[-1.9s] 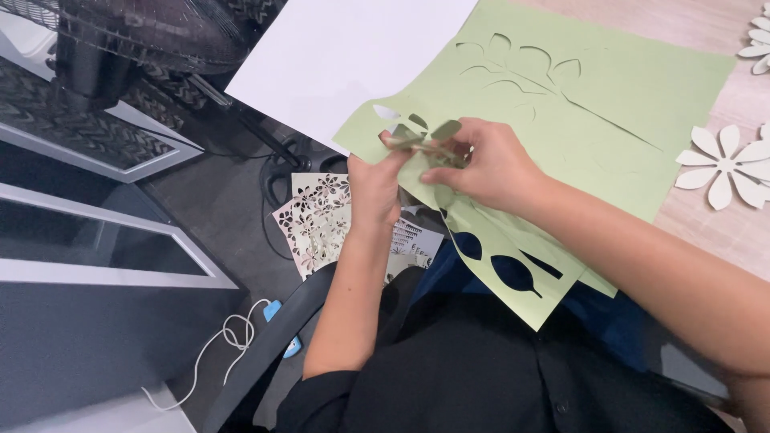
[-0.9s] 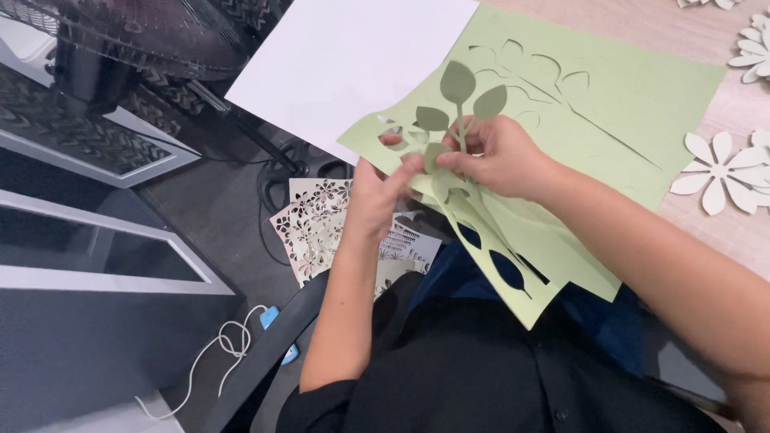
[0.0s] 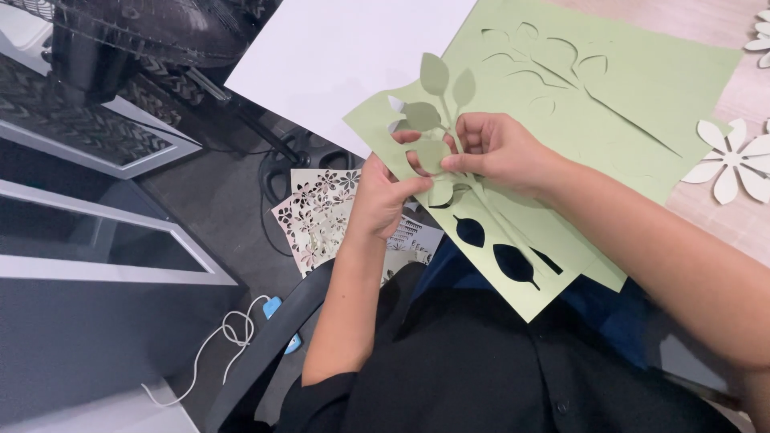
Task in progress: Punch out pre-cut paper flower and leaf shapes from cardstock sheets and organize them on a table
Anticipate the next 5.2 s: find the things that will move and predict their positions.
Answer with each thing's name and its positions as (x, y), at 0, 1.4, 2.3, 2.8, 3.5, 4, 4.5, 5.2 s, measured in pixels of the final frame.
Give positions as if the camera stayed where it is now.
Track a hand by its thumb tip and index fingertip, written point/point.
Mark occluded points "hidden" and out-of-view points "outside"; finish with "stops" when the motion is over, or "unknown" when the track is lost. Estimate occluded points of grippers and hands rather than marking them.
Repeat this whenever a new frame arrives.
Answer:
green pre-cut cardstock sheet: (529, 180) (527, 143) (526, 168) (502, 170) (468, 132) (459, 137) (472, 147) (503, 134)
green paper branch with many leaves: (457, 147) (452, 160) (443, 194) (712, 254) outside stops
cream paper flower: (731, 159) (731, 159) (731, 159) (731, 159) (731, 159) outside outside hidden
left hand: (430, 187)/(415, 136) (421, 176)/(402, 137) (436, 119)/(404, 88) (411, 86)/(405, 82) (386, 62)/(381, 58) (377, 66)/(374, 65) (389, 58)/(385, 50) (416, 31)/(416, 22)
right hand: (443, 174)/(449, 155) (480, 184)/(470, 174) (470, 217)/(470, 222) outside/(766, 256) (694, 220)/(723, 146) outside outside (560, 21)/outside

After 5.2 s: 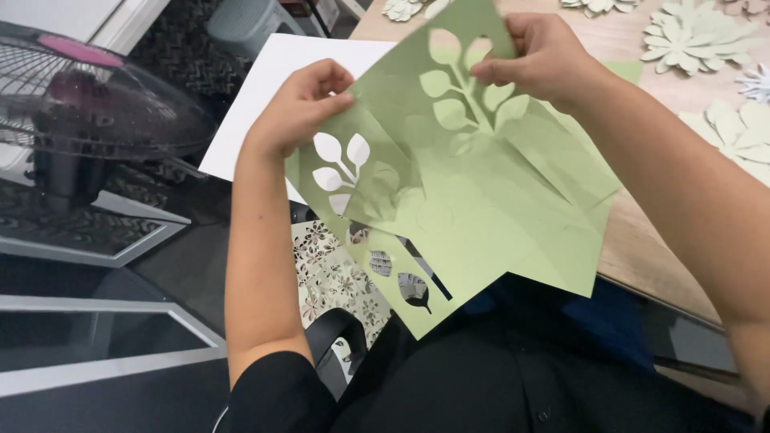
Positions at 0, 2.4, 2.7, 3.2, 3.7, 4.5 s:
green pre-cut cardstock sheet: (451, 168) (390, 172) (427, 166) (437, 150) (442, 177) (446, 175)
left hand: (354, 97)/(353, 90) (310, 115)/(320, 106) (329, 106)/(334, 105) (394, 139)/(378, 162) (405, 142)/(352, 86) (375, 84)/(374, 96)
right hand: (475, 68)/(483, 44) outside (562, 130)/(553, 70) (471, 69)/(467, 64) (415, 159)/(413, 104) (400, 134)/(400, 104)

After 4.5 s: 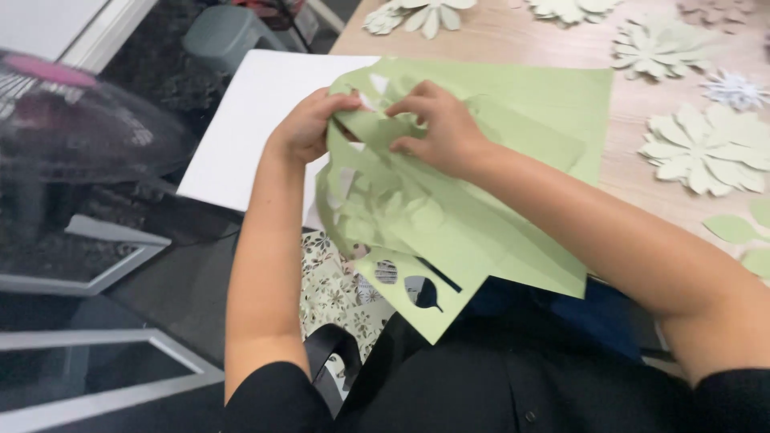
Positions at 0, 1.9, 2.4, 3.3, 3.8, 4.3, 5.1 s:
green pre-cut cardstock sheet: (439, 186) (431, 184) (402, 183) (420, 190) (419, 188) (424, 188) (432, 191)
long-stemmed green paper leaf sprig: hidden hidden hidden (361, 160) (375, 159) (385, 164) (398, 166)
left hand: (363, 99)/(363, 111) (337, 114)/(347, 103) (323, 126)/(333, 98) (323, 115)/(327, 104) (370, 148)/(376, 148) (382, 154)/(375, 137) (413, 168)/(380, 138)

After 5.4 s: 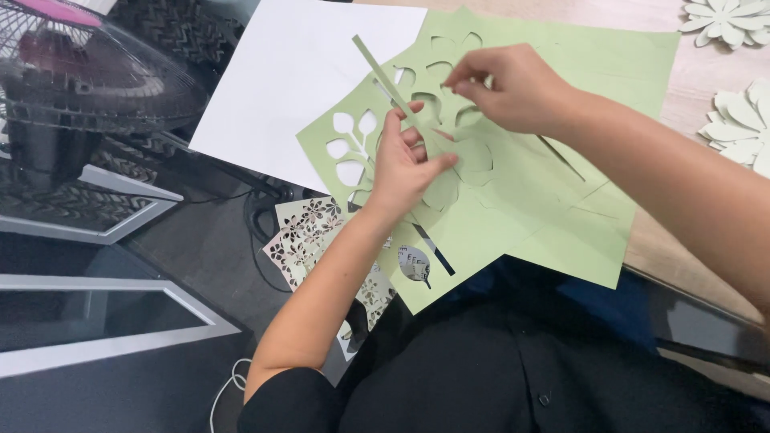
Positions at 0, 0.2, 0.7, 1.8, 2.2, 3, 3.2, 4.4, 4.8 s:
green pre-cut cardstock sheet: (467, 166) (466, 163) (473, 167) (476, 162) (476, 166) (473, 168) (473, 169) (474, 184) (475, 180)
long-stemmed green paper leaf sprig: (431, 138) (440, 143) (449, 138) (448, 140) (444, 138) (448, 142) (443, 149) stops
left hand: (456, 152)/(426, 109) (461, 161)/(428, 106) (470, 169)/(439, 109) (481, 171)/(446, 124) (457, 156)/(445, 134) (442, 145)/(437, 135) (448, 167)/(442, 129) (439, 161)/(443, 145) (441, 160)/(445, 149)
right hand: (457, 92)/(446, 94) (473, 154)/(460, 137) (479, 151)/(466, 130) (471, 141)/(466, 122) (470, 126)/(471, 114) (459, 144)/(453, 135) (456, 171)/(453, 154) (451, 169)/(453, 168) (451, 166)/(456, 168)

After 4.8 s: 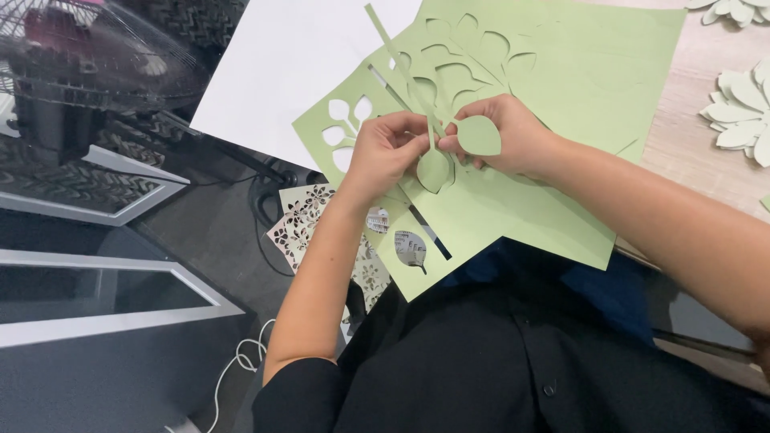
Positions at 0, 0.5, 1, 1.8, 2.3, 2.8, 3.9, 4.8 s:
green pre-cut cardstock sheet: (467, 162) (467, 155) (469, 154) (469, 153) (467, 143) (465, 136) (464, 142) (467, 146)
long-stemmed green paper leaf sprig: (436, 135) (441, 132) (449, 126) (446, 122) (444, 122) (443, 124) (450, 127) (471, 123)
left hand: (433, 142)/(437, 130) (442, 140)/(442, 118) (443, 133)/(445, 137) (448, 170)/(434, 170) (438, 164)/(436, 147) (445, 171)/(436, 139) (458, 185)/(448, 164) (450, 179)/(424, 155)
right hand: (443, 148)/(448, 149) (453, 144)/(442, 136) (447, 119)/(456, 128) (445, 149)/(447, 131) (446, 176)/(436, 124) (456, 178)/(438, 137) (456, 176)/(450, 146) (463, 153)/(463, 148)

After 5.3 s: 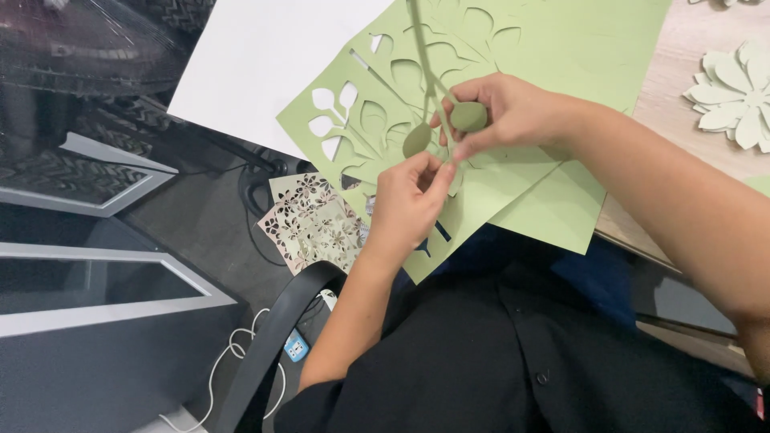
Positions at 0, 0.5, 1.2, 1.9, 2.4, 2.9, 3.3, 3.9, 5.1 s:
long-stemmed green paper leaf sprig: (438, 106) (433, 114) (434, 128) (435, 119) (435, 112) (435, 108) (434, 110) (451, 108) (453, 121)
left hand: (452, 167)/(439, 191) (441, 167)/(446, 184) (449, 175)/(450, 182) (450, 168)/(433, 148) (438, 160)/(428, 145) (424, 168)/(432, 148) (451, 169)/(453, 167) (445, 161)/(447, 167) (489, 167)/(470, 144)
right hand: (453, 158)/(439, 132) (461, 181)/(432, 134) (466, 194)/(414, 134) (466, 180)/(414, 107) (459, 172)/(411, 107) (452, 155)/(453, 145) (449, 151)/(452, 138) (455, 148)/(444, 129) (491, 170)/(489, 140)

